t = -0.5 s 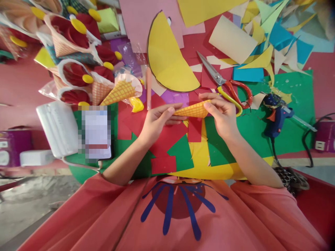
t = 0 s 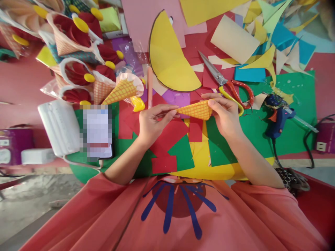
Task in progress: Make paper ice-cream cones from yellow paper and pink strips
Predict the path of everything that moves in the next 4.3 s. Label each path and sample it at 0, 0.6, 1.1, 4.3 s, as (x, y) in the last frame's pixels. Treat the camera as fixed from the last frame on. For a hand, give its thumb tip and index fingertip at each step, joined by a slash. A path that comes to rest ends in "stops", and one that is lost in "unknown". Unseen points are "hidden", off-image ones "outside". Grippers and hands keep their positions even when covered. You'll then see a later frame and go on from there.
yellow waffle-pattern paper cone: (198, 110) (197, 113) (200, 118) (183, 127)
left hand: (176, 110)/(178, 108) (176, 113)/(180, 111) (184, 128)/(187, 119) (182, 118)/(180, 113)

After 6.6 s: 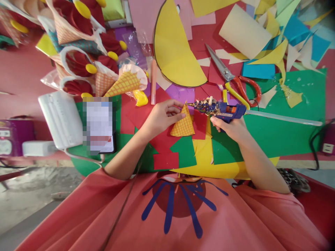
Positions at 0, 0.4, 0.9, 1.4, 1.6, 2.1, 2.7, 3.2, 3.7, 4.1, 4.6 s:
yellow waffle-pattern paper cone: (183, 123) (183, 123) (183, 122) (183, 124) (183, 123) (182, 121) (181, 120) (180, 118) (179, 116) (178, 113) (175, 110)
left hand: (190, 115)/(183, 109) (189, 114)/(183, 108) (189, 114)/(182, 108) (189, 116)/(183, 109) (189, 115)/(183, 109) (188, 114)/(181, 107) (186, 112)/(180, 104) (182, 110)/(178, 103) (180, 107)/(175, 100) (177, 104)/(172, 97) (175, 101)/(170, 95)

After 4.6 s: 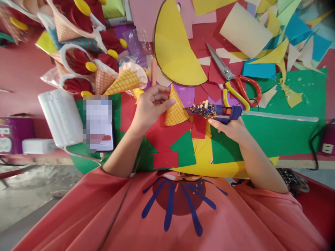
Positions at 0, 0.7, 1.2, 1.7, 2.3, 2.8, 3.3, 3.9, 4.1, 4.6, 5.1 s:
yellow waffle-pattern paper cone: (175, 109) (173, 107) (171, 104) (169, 102) (167, 99) (179, 110) (182, 109) (190, 106) (191, 108) (197, 108) (191, 122)
blue hot glue gun: (218, 112) (218, 112) (218, 113) (218, 113) (226, 110) (295, 130) stops
left hand: (175, 100)/(170, 93) (171, 96)/(165, 90) (171, 95)/(162, 87) (169, 92)/(159, 85) (164, 89)/(156, 82) (176, 100)/(171, 94) (178, 99)/(170, 95) (184, 104)/(174, 100) (183, 104)/(180, 99) (187, 110)/(183, 103) (192, 114)/(186, 119)
right hand: (208, 120)/(215, 123) (207, 120)/(214, 122) (208, 120)/(213, 121) (208, 120)/(213, 122) (213, 118)/(218, 121) (282, 131)/(292, 133) (288, 124)/(290, 122) (194, 103)/(195, 104) (196, 106)/(197, 107) (203, 102)/(201, 102) (193, 113)/(197, 117)

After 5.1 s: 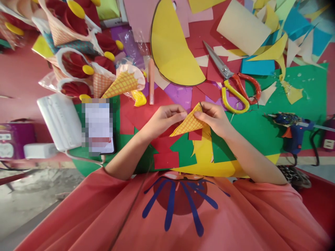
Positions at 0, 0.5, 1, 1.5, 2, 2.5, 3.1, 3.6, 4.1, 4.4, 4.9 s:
yellow waffle-pattern paper cone: (191, 122) (192, 124) (192, 125) (191, 128) (194, 124) (195, 122) (197, 117) (196, 104) (199, 102) (201, 103) (205, 100)
left hand: (190, 114)/(186, 119) (196, 122)/(186, 123) (197, 121)/(186, 123) (193, 124)/(183, 126) (193, 119)/(186, 125) (191, 120)/(185, 125) (188, 117)/(184, 123) (188, 108)/(183, 117) (191, 113)/(184, 119) (193, 116)/(185, 122) (196, 119)/(188, 124)
right hand: (192, 113)/(196, 116) (191, 116)/(196, 119) (189, 116)/(196, 121) (187, 117)/(194, 119) (194, 109)/(198, 114) (194, 107)/(201, 115) (200, 103)/(200, 107) (190, 112)/(189, 112) (193, 108)/(193, 110) (188, 111)/(191, 116) (192, 108)/(194, 114)

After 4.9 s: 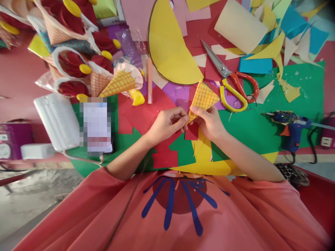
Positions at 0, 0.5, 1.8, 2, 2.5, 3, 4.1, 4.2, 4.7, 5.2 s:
yellow waffle-pattern paper cone: (203, 99) (204, 93) (205, 91) (201, 95) (197, 99) (196, 107) (200, 108) (200, 108) (202, 106) (203, 108)
left hand: (194, 117)/(186, 122) (187, 111)/(183, 118) (188, 115)/(185, 120) (191, 113)/(186, 122) (184, 113)/(180, 120) (184, 104)/(186, 106) (184, 107)/(185, 109) (184, 106)/(184, 110) (184, 115)/(188, 109) (185, 120)/(188, 119)
right hand: (190, 106)/(192, 113) (193, 104)/(195, 108) (196, 102)/(195, 106) (191, 108)/(190, 113) (201, 100)/(203, 105) (188, 113)/(185, 107) (195, 105)/(192, 99) (194, 105)/(191, 99) (197, 102)/(194, 94) (196, 105)/(194, 100)

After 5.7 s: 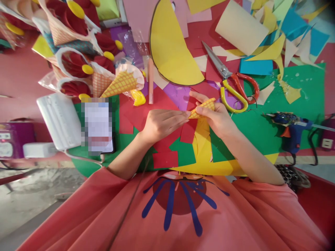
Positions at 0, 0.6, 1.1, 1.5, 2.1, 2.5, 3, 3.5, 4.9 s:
yellow waffle-pattern paper cone: (203, 109) (203, 108) (202, 108) (200, 108) (201, 107) (205, 103) (207, 102) (203, 108) (186, 113)
left hand: (187, 122)/(189, 120) (188, 114)/(190, 107) (189, 112)/(191, 104) (190, 113)/(191, 103) (192, 113)/(194, 106) (187, 106)/(188, 102) (185, 109)/(184, 106) (178, 117)/(182, 117) (198, 122)/(190, 124)
right hand: (194, 109)/(194, 110) (196, 108)/(194, 110) (193, 111)/(191, 94) (191, 113)/(193, 87) (193, 109)/(192, 89) (198, 103)/(198, 87) (201, 102)/(198, 91) (197, 105)/(199, 108) (195, 114)/(193, 116)

